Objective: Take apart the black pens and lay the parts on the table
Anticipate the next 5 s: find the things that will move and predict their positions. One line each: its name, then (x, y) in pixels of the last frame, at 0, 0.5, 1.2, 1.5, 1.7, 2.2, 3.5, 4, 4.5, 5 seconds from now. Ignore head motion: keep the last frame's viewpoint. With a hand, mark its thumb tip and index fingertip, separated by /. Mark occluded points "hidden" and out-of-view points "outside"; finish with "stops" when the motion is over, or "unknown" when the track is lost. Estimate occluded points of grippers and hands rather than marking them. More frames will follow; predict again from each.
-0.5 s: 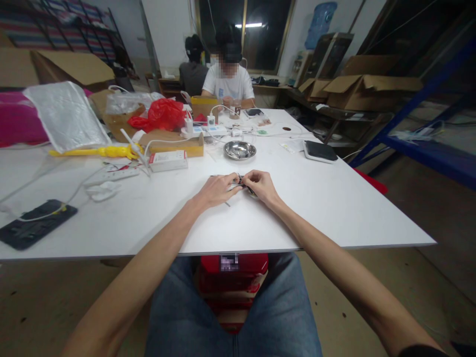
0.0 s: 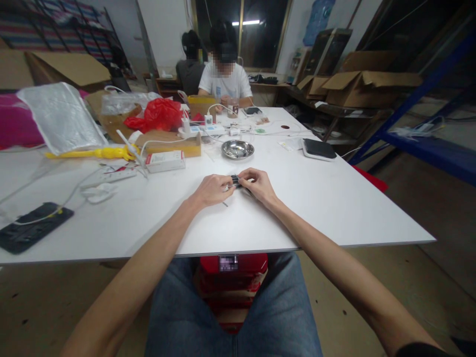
clear pen barrel with dark tip: (225, 188) (227, 188) (227, 184) (226, 184) (227, 185) (225, 177) (222, 182) (221, 182) (226, 185) (231, 185)
black ink refill: (241, 181) (248, 179) (242, 172) (242, 173) (236, 180) (235, 171) hidden hidden hidden hidden
left hand: (233, 188)/(230, 190) (236, 187)/(234, 190) (235, 184)/(233, 187) (236, 182)/(232, 187) (237, 183)/(234, 187) (232, 174)/(230, 182) (228, 181)/(228, 187) (227, 180)/(228, 185) (234, 187)/(234, 185) (235, 186)/(235, 185)
right hand: (240, 180)/(239, 178) (246, 169)/(247, 164) (254, 163)/(259, 159) (251, 163)/(257, 160) (237, 176)/(242, 178) (237, 175)/(240, 175) (239, 177)/(240, 177) (239, 177)/(239, 177) (234, 180)/(243, 185) (235, 183)/(243, 194)

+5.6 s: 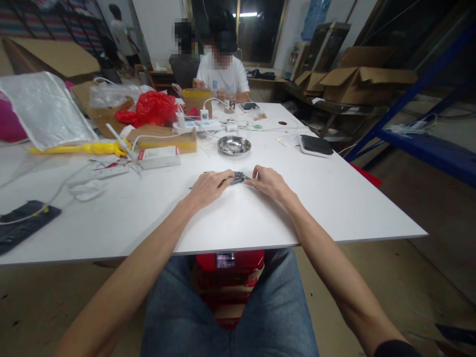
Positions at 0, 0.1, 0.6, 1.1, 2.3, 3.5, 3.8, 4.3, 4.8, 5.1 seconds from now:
left hand: (232, 179)/(232, 179) (232, 180)/(232, 180) (229, 181)/(229, 184) (229, 181)/(229, 184) (225, 189)/(243, 168) (219, 186)/(223, 183) (227, 181)/(223, 182) (230, 180)/(227, 178) stops
right hand: (246, 182)/(253, 179) (249, 184)/(254, 183) (245, 175)/(242, 178) (241, 177)/(238, 178) (232, 173)/(233, 183) (241, 172)/(242, 176) (240, 172)/(241, 177) (240, 170)/(244, 184) (236, 177)/(237, 178) (237, 173)/(240, 185)

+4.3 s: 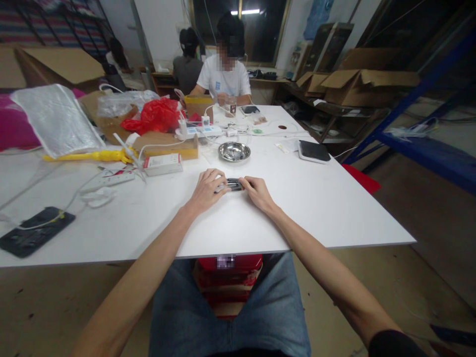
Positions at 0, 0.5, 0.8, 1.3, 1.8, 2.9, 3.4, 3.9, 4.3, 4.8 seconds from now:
left hand: (230, 188)/(227, 186) (227, 185)/(225, 185) (228, 185)/(226, 185) (229, 186)/(227, 190) (229, 186)/(225, 187) (230, 193)/(226, 193) (225, 198)/(222, 196) (224, 190)/(224, 177) (225, 190)/(226, 184) (230, 192)/(231, 181)
right hand: (239, 179)/(244, 192) (236, 186)/(237, 186) (237, 182)/(239, 192) (236, 185)/(234, 184) (235, 183)/(237, 190) (235, 182)/(239, 193) (230, 196)/(233, 192) (227, 197)/(225, 179) (228, 196)/(226, 183) (230, 194)/(228, 180)

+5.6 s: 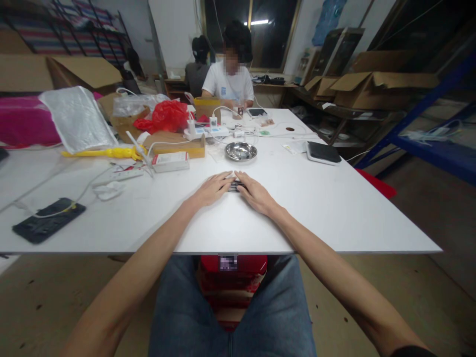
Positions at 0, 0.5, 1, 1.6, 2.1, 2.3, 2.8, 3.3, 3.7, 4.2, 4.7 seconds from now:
left hand: (230, 185)/(237, 179) (228, 186)/(237, 182) (233, 187)/(240, 185) (237, 194)/(242, 184) (236, 194)/(243, 181) (234, 193)/(236, 181) (233, 187)/(232, 185) (222, 180)/(228, 181) (221, 185)/(228, 187) stops
right hand: (238, 187)/(232, 172) (245, 187)/(233, 176) (244, 183)/(234, 177) (245, 186)/(237, 176) (243, 187)/(238, 178) (241, 189)/(241, 180) (239, 185)/(241, 185) (239, 178)/(235, 180) (235, 181)/(235, 188) (234, 183)/(233, 180) (234, 182)/(233, 185)

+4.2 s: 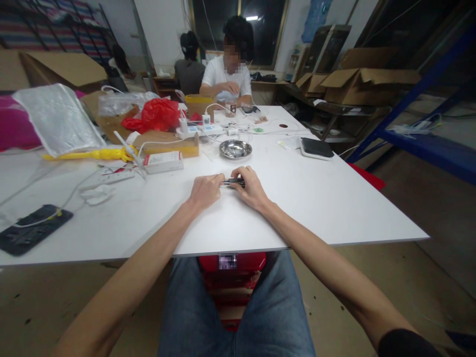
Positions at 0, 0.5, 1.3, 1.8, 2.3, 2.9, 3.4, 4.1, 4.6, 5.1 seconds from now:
clear pen barrel with dark tip: (225, 180) (224, 182) (223, 182) (217, 177) (222, 184) (222, 200) (221, 204) (222, 210) (221, 210) (230, 212)
black ink refill: hidden hidden hidden (232, 167) (231, 175) (246, 165) (235, 213) (240, 209) stops
black pen barrel: (237, 180) (239, 180) (242, 179) (251, 172) (243, 178) (263, 166) (255, 177) (246, 189) stops
left hand: (215, 184)/(222, 185) (215, 185)/(221, 185) (227, 180)/(227, 181) (223, 174)/(223, 177) (231, 179)/(228, 184) (231, 180)/(230, 181) (226, 187)/(229, 186) (225, 193)/(227, 192) (228, 194)/(228, 195) (227, 196)/(228, 199)
right hand: (230, 182)/(229, 179) (230, 181)/(228, 184) (234, 178)/(232, 180) (246, 164)/(248, 176) (232, 171)/(233, 180) (252, 156)/(251, 167) (229, 202)/(236, 209) (231, 192)/(238, 199) (233, 195)/(237, 195) (232, 199)/(234, 200)

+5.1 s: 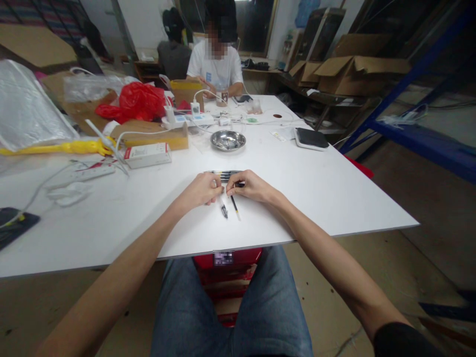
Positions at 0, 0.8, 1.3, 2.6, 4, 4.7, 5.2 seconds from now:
black pen barrel: (239, 184) (239, 187) (241, 189) (236, 200) stops
left hand: (220, 191)/(221, 193) (222, 192)/(223, 194) (226, 188)/(223, 193) (215, 177)/(219, 178) (205, 171)/(208, 175) (209, 175)/(210, 182) (211, 173)/(209, 183)
right hand: (225, 194)/(228, 195) (226, 197)/(227, 198) (234, 187)/(231, 190) (236, 177)/(236, 178) (221, 169)/(219, 165) (219, 174)/(219, 176) (222, 174)/(220, 175)

